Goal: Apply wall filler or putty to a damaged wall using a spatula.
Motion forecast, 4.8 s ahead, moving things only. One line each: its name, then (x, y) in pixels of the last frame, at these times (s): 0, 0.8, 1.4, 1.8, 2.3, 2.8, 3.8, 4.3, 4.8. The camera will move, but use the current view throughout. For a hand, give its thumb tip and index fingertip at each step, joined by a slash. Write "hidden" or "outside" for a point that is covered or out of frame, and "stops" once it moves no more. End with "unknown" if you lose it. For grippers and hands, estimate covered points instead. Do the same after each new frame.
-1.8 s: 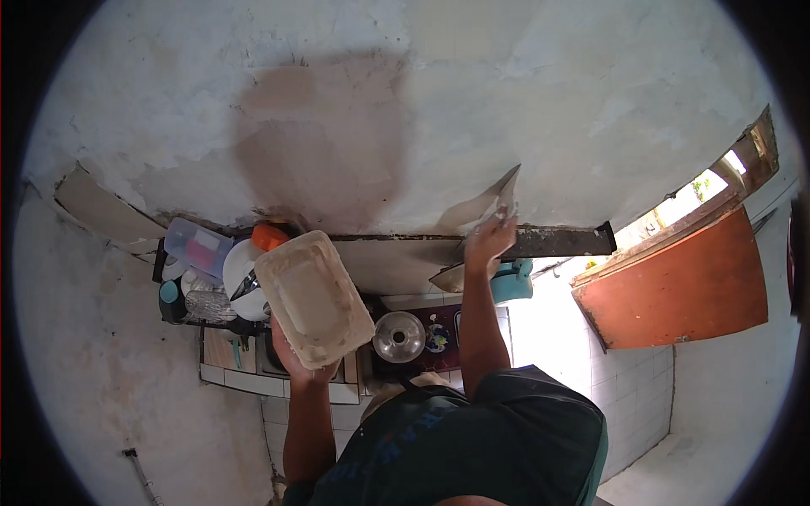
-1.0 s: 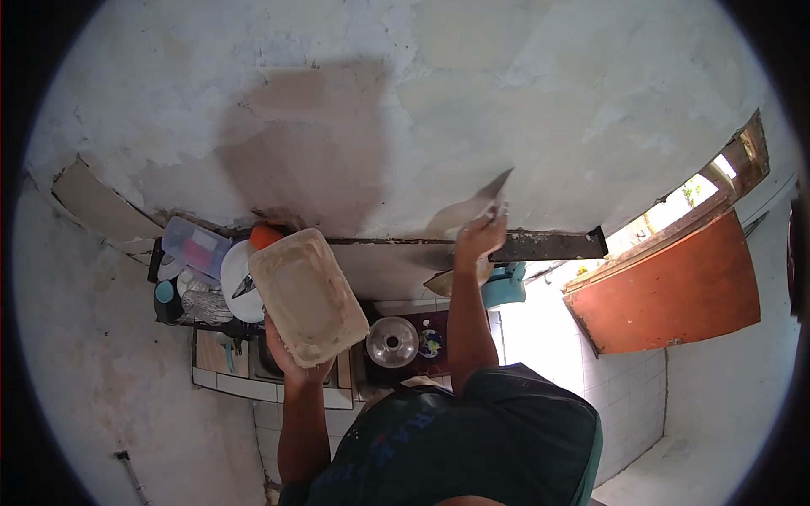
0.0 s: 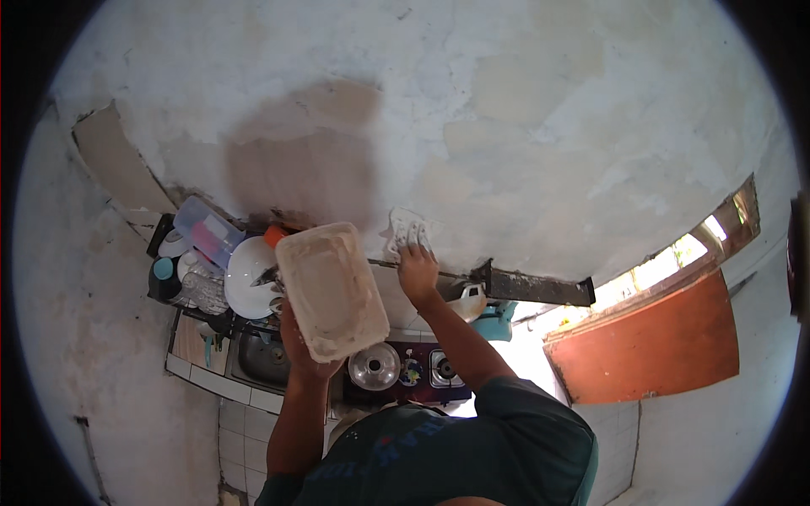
rectangular plastic putty tub: (332, 291) (326, 293) (333, 291) (327, 295) (329, 292) (325, 296) (336, 298) (349, 292) (364, 291)
wide putty spatula: (408, 233) (406, 235) (401, 234) (504, 184) (452, 233) (398, 228) (443, 260) (464, 234) (508, 267)
left hand: (283, 296)/(314, 268) (286, 293)/(314, 268) (291, 294)/(319, 268) (283, 309)/(307, 275) (287, 296)/(315, 271) (285, 301)/(312, 278) (301, 296)/(328, 278) (315, 287)/(342, 272) (328, 284)/(358, 270)
right hand: (406, 259)/(403, 255) (414, 257)/(410, 250) (404, 261)/(402, 256) (491, 212)/(496, 199) (455, 260)/(454, 255) (393, 256)/(394, 255) (433, 279)/(437, 271) (452, 251)/(457, 240) (506, 272)/(505, 270)

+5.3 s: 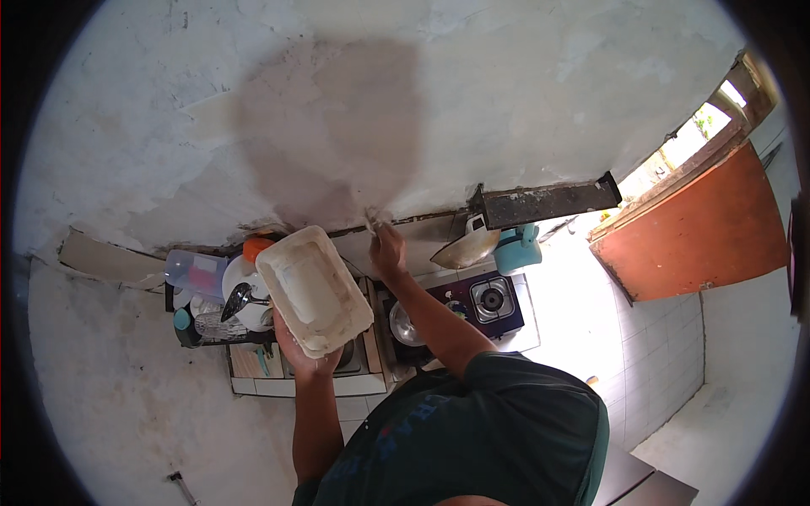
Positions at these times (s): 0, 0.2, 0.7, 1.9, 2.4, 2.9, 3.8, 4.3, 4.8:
rectangular plastic putty tub: (314, 291) (322, 285) (314, 288) (256, 302) (262, 307) (283, 279) (289, 291) (298, 274) (304, 260)
wide putty spatula: (376, 220) (421, 221) (449, 171) (450, 151) (315, 212) (417, 183) (349, 220) (372, 207) (359, 244)
left hand: (280, 300)/(301, 276) (284, 295)/(308, 269) (280, 299)/(301, 273) (222, 332)/(234, 290) (228, 331)/(241, 295) (245, 299)/(263, 262) (254, 311)/(270, 277) (263, 290)/(282, 255) (270, 276)/(293, 243)
right hand: (377, 236)/(375, 220) (417, 237)/(416, 227) (437, 194)/(440, 184) (434, 179)/(435, 163) (326, 225)/(324, 215) (414, 191)/(412, 178) (346, 236)/(344, 226) (389, 243)/(390, 224) (370, 262)/(366, 259)

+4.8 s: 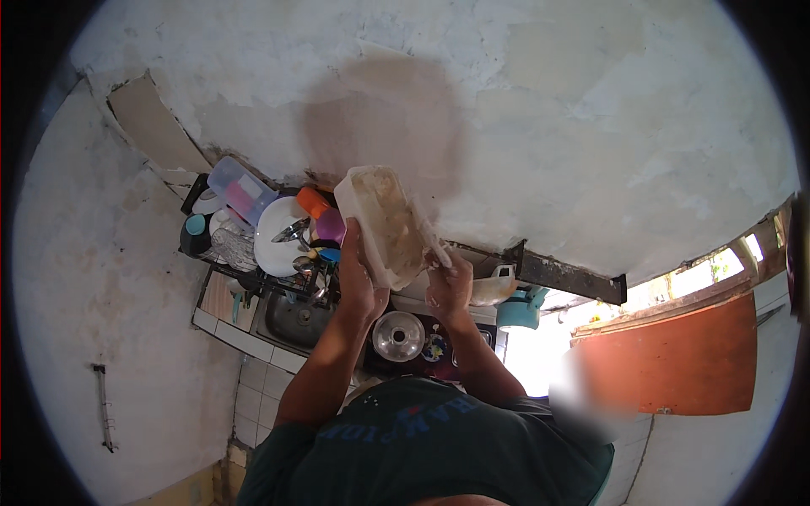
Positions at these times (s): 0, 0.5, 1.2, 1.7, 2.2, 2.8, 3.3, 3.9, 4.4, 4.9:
rectangular plastic putty tub: (383, 226) (363, 217) (352, 168) (380, 172) (352, 145) outside outside (394, 19) (409, 44) (451, 147)
wide putty spatula: (430, 238) (422, 234) (467, 198) (470, 183) (611, 51) outside outside (583, 64) (653, 48) (608, 145)
left hand: (348, 223)/(377, 207) (323, 216)/(355, 193) (319, 186)/(335, 152) (369, 191)/(369, 157) (296, 140)/(352, 117) outside outside (338, 0)/outside (350, 26)/(405, 13) (388, 139)/(453, 115)
right hand: (432, 257)/(429, 253) (429, 251)/(418, 228) (487, 224)/(473, 207) (457, 208)/(456, 200) (606, 77)/(611, 61) (556, 35)/(548, 25) outside (585, 97)/(583, 93) (645, 79)/(640, 71) (623, 151)/(614, 152)

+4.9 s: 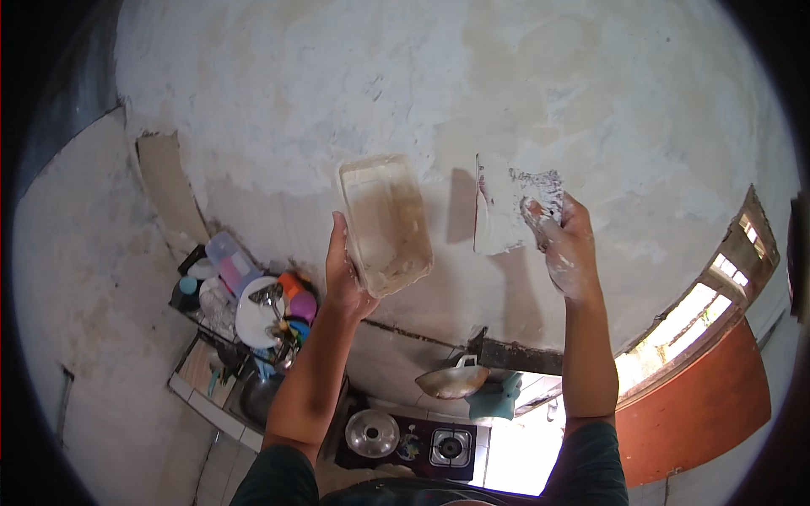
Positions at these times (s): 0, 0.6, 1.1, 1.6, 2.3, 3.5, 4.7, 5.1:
rectangular plastic putty tub: (385, 224) (414, 262) (427, 252) (421, 256) (401, 239) (411, 255) (423, 258) (400, 239)
wide putty spatula: (514, 204) (468, 306) (462, 316) (571, 122) (600, 69) (611, 68) (556, 126) (556, 135)
left hand: (337, 216)/(387, 200) (362, 257)/(407, 243) (387, 252)/(424, 244) (376, 241)/(417, 228) (352, 222)/(397, 209) (377, 259)/(425, 231) (380, 243)/(417, 229) (357, 222)/(395, 210)
right hand: (527, 205)/(522, 209) (487, 292)/(487, 260) (480, 311)/(455, 280) (565, 145)/(565, 122) (601, 92)/(596, 73) (602, 85)/(598, 69) (574, 145)/(564, 127) (549, 157)/(548, 156)

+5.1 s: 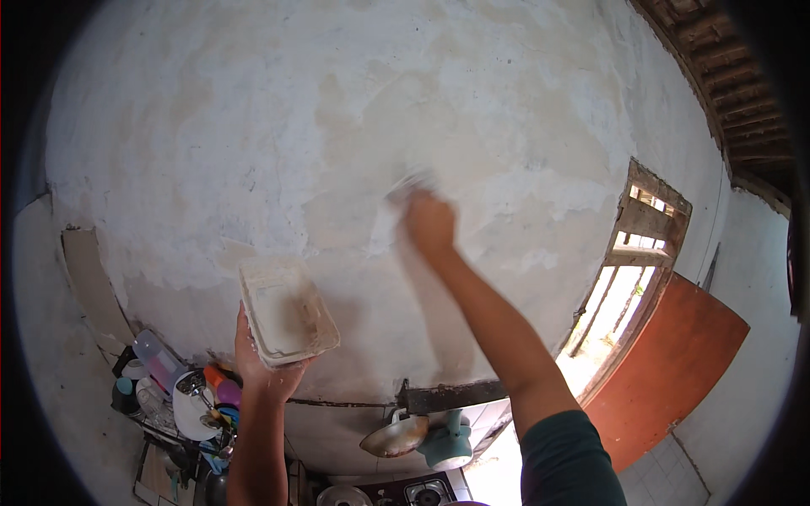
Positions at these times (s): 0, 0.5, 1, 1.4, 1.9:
rectangular plastic putty tub: (287, 314) (261, 290) (246, 285) (247, 296) (244, 302)
wide putty spatula: (415, 185) (449, 124) (369, 187) (369, 195) (480, 166)
left hand: (247, 304)/(278, 288) (227, 284)/(256, 266) (209, 280)/(239, 266) (214, 288)/(243, 274) (210, 293)/(239, 279)
right hand: (412, 206)/(413, 206) (452, 146)/(450, 136) (388, 207)/(384, 196) (369, 221)/(367, 213) (485, 190)/(484, 168)

